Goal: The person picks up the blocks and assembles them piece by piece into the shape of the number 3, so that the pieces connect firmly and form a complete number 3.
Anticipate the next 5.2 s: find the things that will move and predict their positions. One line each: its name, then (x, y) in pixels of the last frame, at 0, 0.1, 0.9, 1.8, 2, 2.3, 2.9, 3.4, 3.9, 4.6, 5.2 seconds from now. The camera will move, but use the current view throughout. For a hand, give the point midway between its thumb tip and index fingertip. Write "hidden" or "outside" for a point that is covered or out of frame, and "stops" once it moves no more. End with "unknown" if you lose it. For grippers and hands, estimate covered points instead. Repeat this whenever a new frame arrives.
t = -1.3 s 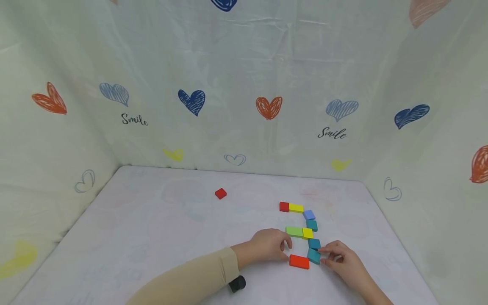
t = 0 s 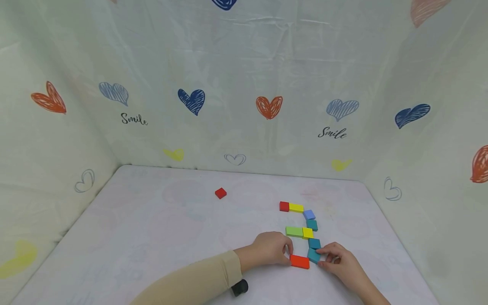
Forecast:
left hand: (289, 265) (289, 265) (271, 242) (239, 220) (235, 216) (227, 209) (220, 203) (217, 198) (217, 197) (221, 198) (222, 198)
right hand: (316, 261) (316, 261) (314, 245) (284, 225) (278, 223) (270, 221) (256, 222) (254, 222) (254, 222) (257, 223) (259, 224)

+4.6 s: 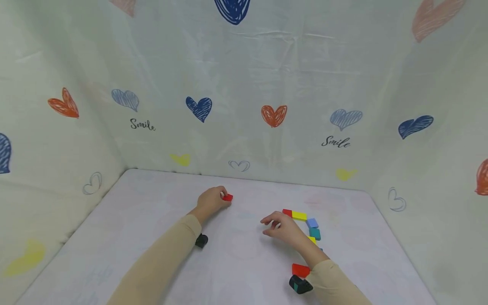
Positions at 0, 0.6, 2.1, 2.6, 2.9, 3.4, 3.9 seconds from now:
red square block: (227, 197) (230, 198) (240, 221) (248, 232) (255, 241) (269, 252) (280, 259)
left hand: (224, 203) (226, 203) (238, 224) (246, 236) (253, 245) (267, 257) (279, 265)
right hand: (260, 229) (261, 230) (268, 238) (274, 244) (279, 251) (295, 255) (303, 263)

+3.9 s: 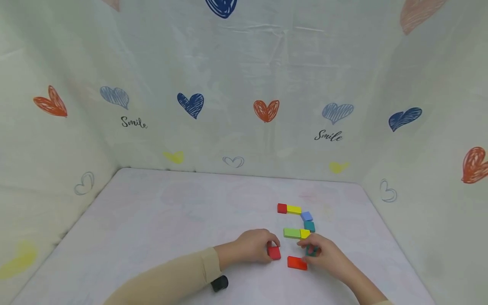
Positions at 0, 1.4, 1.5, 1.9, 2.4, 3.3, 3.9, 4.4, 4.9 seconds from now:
red square block: (274, 252) (279, 257) (279, 257) (280, 258) stops

